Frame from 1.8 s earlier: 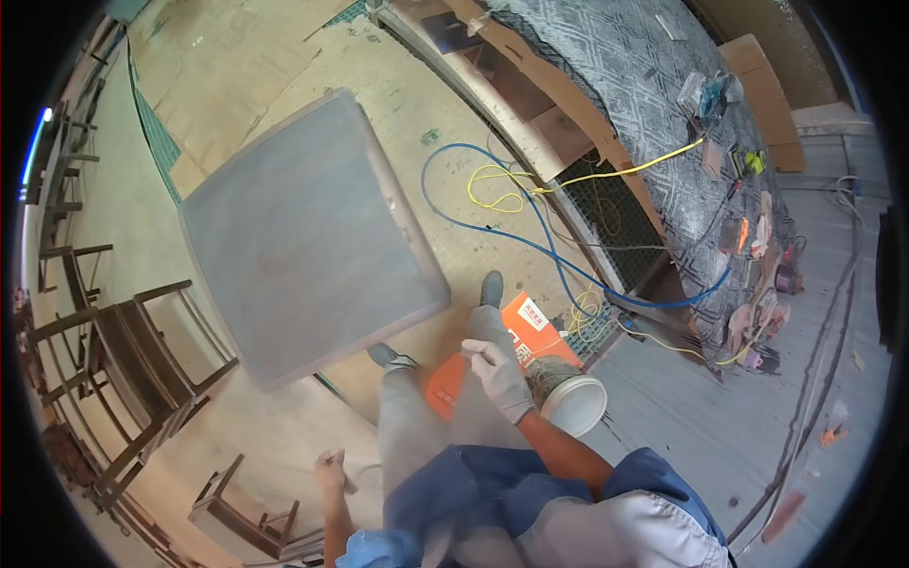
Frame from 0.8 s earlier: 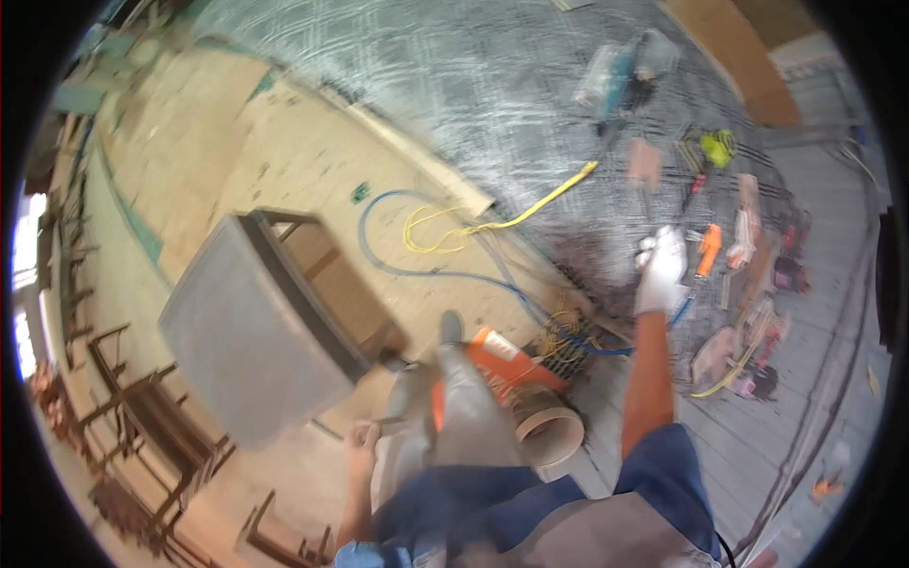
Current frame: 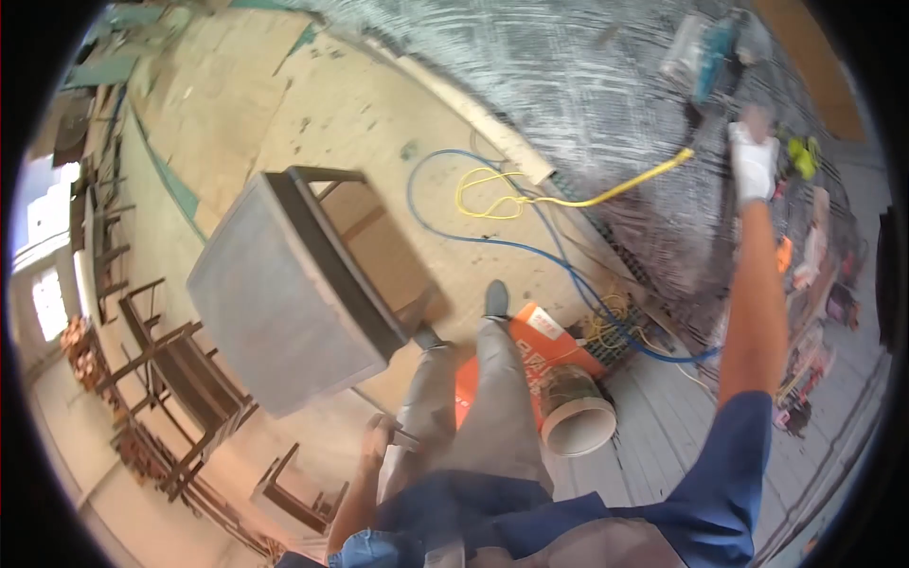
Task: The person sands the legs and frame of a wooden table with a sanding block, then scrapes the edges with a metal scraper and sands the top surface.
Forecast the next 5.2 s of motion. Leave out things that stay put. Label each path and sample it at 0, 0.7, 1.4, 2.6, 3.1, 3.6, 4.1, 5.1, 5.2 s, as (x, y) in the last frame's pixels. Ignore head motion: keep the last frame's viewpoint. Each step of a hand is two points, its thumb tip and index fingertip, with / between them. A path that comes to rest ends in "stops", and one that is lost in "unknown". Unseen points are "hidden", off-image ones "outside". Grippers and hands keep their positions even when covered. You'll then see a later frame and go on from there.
pinkish-brown sanding block: (754, 125) (410, 370) (428, 298) (417, 239) (424, 259) (415, 252) (408, 263) (389, 296) (390, 297)
dark sanding sponge with orange edge: (403, 437) (321, 434) (326, 405) (322, 381) (325, 380) hidden hidden hidden hidden
left hand: (387, 421)/(396, 426) (297, 417)/(312, 416) (296, 387)/(318, 382) (319, 372)/(311, 364) (323, 370)/(313, 361) (320, 370)/(310, 362) stops
right hand: (736, 124)/(757, 131) (398, 375)/(408, 364) (425, 302)/(429, 283) (415, 252)/(419, 246) (427, 265)/(423, 256) (416, 256)/(414, 251) (414, 270)/(408, 262) (395, 281)/(405, 273) (394, 283)/(405, 275)

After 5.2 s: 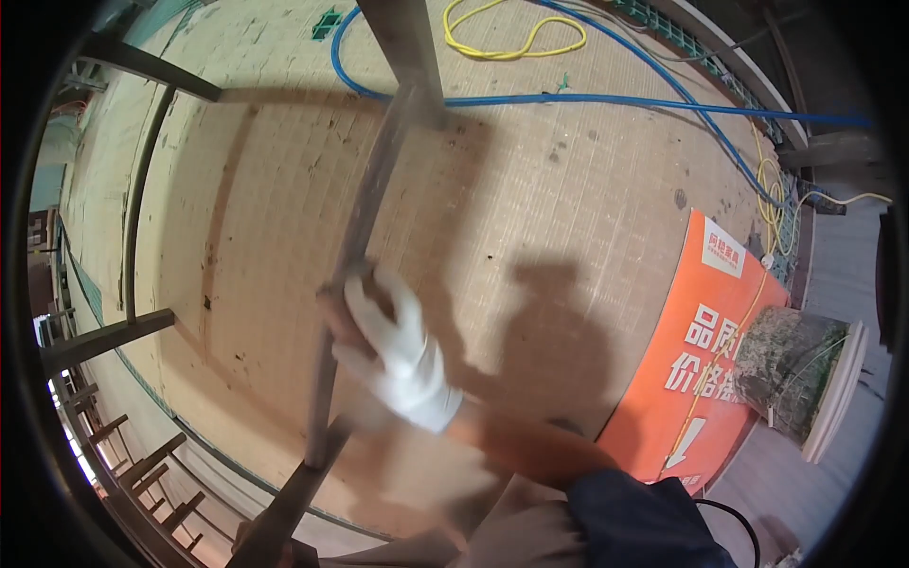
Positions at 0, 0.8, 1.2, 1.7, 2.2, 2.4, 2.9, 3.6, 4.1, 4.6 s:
pinkish-brown sanding block: (349, 311) (311, 449) (329, 440) (309, 458) (307, 467) (350, 475) (323, 451) (302, 418) (317, 311) (359, 163)
dark sanding sponge with orange edge: hidden (304, 543) (306, 544) (309, 542) (311, 544) (310, 547) (306, 544) (312, 547) (304, 548) (341, 518)
left hand: (283, 537)/(283, 529) (289, 524)/(266, 505) (288, 510)/(273, 502) (290, 508)/(276, 499) (299, 508)/(282, 499) (293, 511)/(276, 500) (292, 509)/(272, 501) (314, 510)/(280, 497) (304, 512)/(277, 502) (343, 487)/(332, 475)
right hand: (347, 255)/(370, 202) (336, 432)/(311, 428) (344, 434)/(324, 422) (337, 448)/(300, 438) (335, 452)/(296, 448) (365, 457)/(329, 455) (347, 426)/(310, 418) (310, 397)/(310, 383) (364, 155)/(375, 145) (365, 197)/(357, 181)

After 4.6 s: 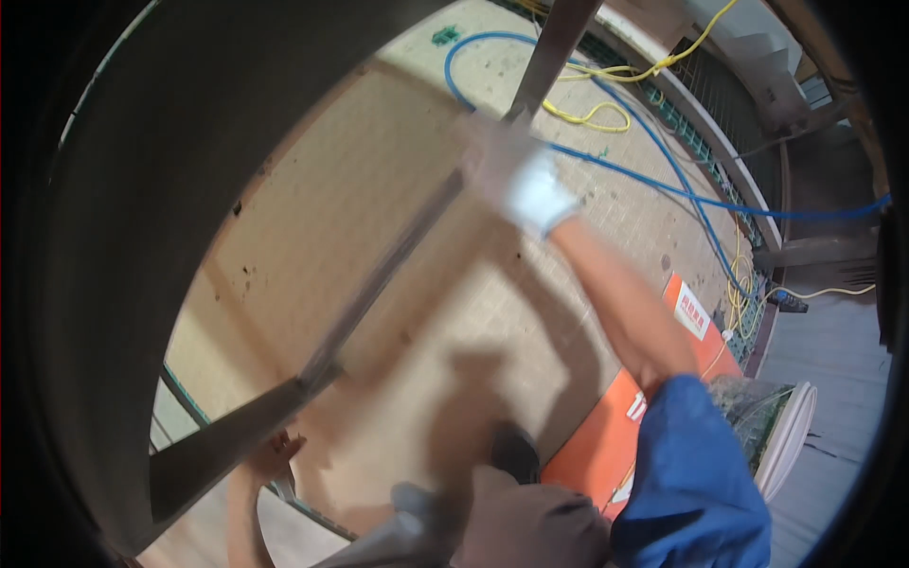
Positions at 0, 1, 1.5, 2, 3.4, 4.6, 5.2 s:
pinkish-brown sanding block: (477, 143) (406, 266) (424, 355) (447, 358) stops
dark sanding sponge with orange edge: (283, 479) (355, 487) (360, 474) (357, 466) (375, 299) (308, 350) (333, 307)
left hand: (298, 444)/(289, 430) (371, 457)/(370, 444) (353, 445)/(362, 434) (354, 454)/(346, 433) (119, 524)/(107, 419) (143, 538)/(117, 421) (182, 537)/(149, 401)
right hand: (465, 170)/(458, 158) (418, 284)/(397, 249) (430, 386)/(418, 352) (370, 474)/(352, 418) (353, 353)/(343, 334) (291, 355)/(280, 326) (330, 335)/(325, 326)

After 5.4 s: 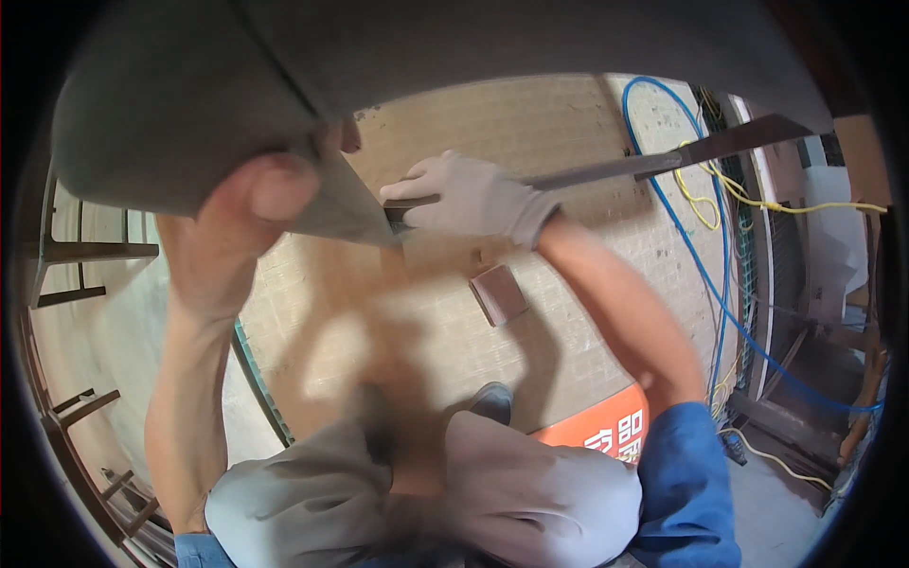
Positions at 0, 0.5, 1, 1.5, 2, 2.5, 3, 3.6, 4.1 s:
dark sanding sponge with orange edge: (409, 212) (437, 195) (411, 258) (641, 177) (655, 161) (652, 162) (644, 175) (654, 172) (664, 169)
left hand: (272, 212)/(312, 86) (160, 165)/(269, 76) (150, 121)/(253, 70) (92, 171)/(193, 68) (212, 290)/(199, 253) (553, 180)/(525, 171) (542, 176)/(517, 172) (556, 180)/(525, 176) (549, 179)/(521, 175)
right hand: (427, 216)/(406, 194) (431, 225)/(405, 208) (429, 279)/(409, 262) (578, 176)/(598, 168) (628, 163)/(665, 154) (639, 171)/(660, 155) (633, 190)/(648, 170) (619, 153)/(621, 146) (659, 180)/(666, 172)

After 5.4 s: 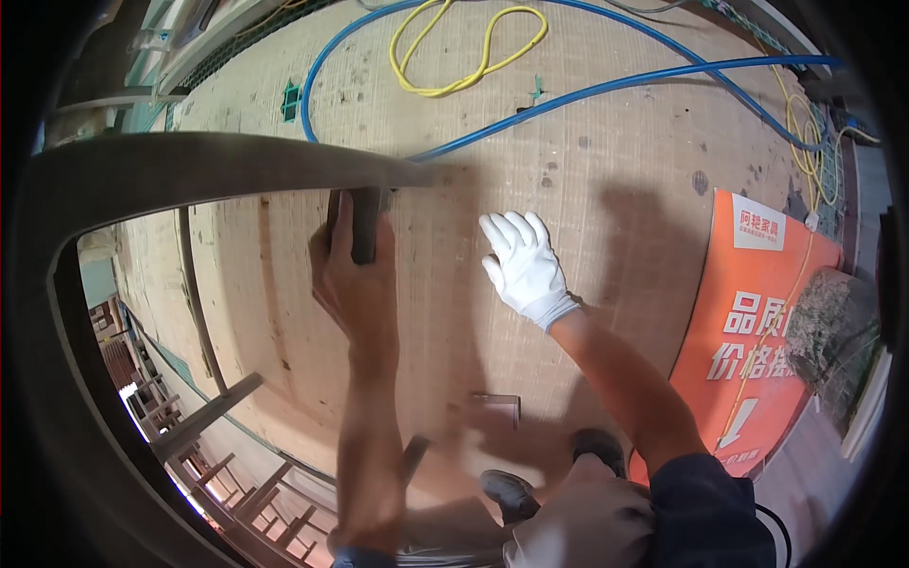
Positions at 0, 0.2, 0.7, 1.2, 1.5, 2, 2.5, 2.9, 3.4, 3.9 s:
dark sanding sponge with orange edge: (357, 223) (367, 258) (342, 223) (351, 244) (379, 458) (372, 422) (367, 382) (383, 454) (386, 402) (383, 228)
left hand: (377, 241)/(351, 213) (390, 247)/(359, 217) (376, 250)/(340, 226) (379, 264)/(347, 245) (394, 458)/(363, 441) (422, 555)/(387, 532) outside/(291, 566) outside outside outside/(326, 557)
right hand: (487, 261)/(489, 218) (488, 259)/(488, 218) (488, 258)/(486, 219) (496, 255)/(489, 219) (430, 348)/(416, 312) (351, 339)/(357, 328) (384, 405)/(391, 402) (409, 458)/(390, 466) (409, 399)/(387, 401) (374, 267)/(388, 254)

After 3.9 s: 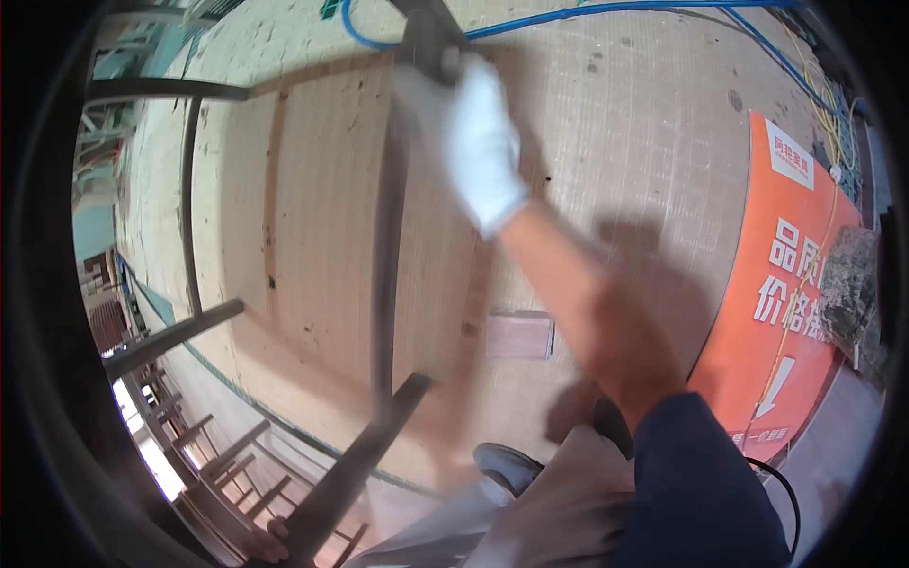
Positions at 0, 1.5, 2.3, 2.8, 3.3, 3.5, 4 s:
pinkish-brown sanding block: (520, 335) (507, 321) (578, 550) outside hidden hidden hidden
dark sanding sponge with orange edge: (430, 60) (363, 364) (764, 514) hidden hidden hidden hidden
left hand: (304, 548)/(282, 515) (543, 335)/(546, 293) (603, 567)/(569, 512) outside outside outside (114, 507)/(132, 504)
right hand: (413, 98)/(429, 96) (387, 297)/(357, 256) (758, 501)/(765, 491) unknown

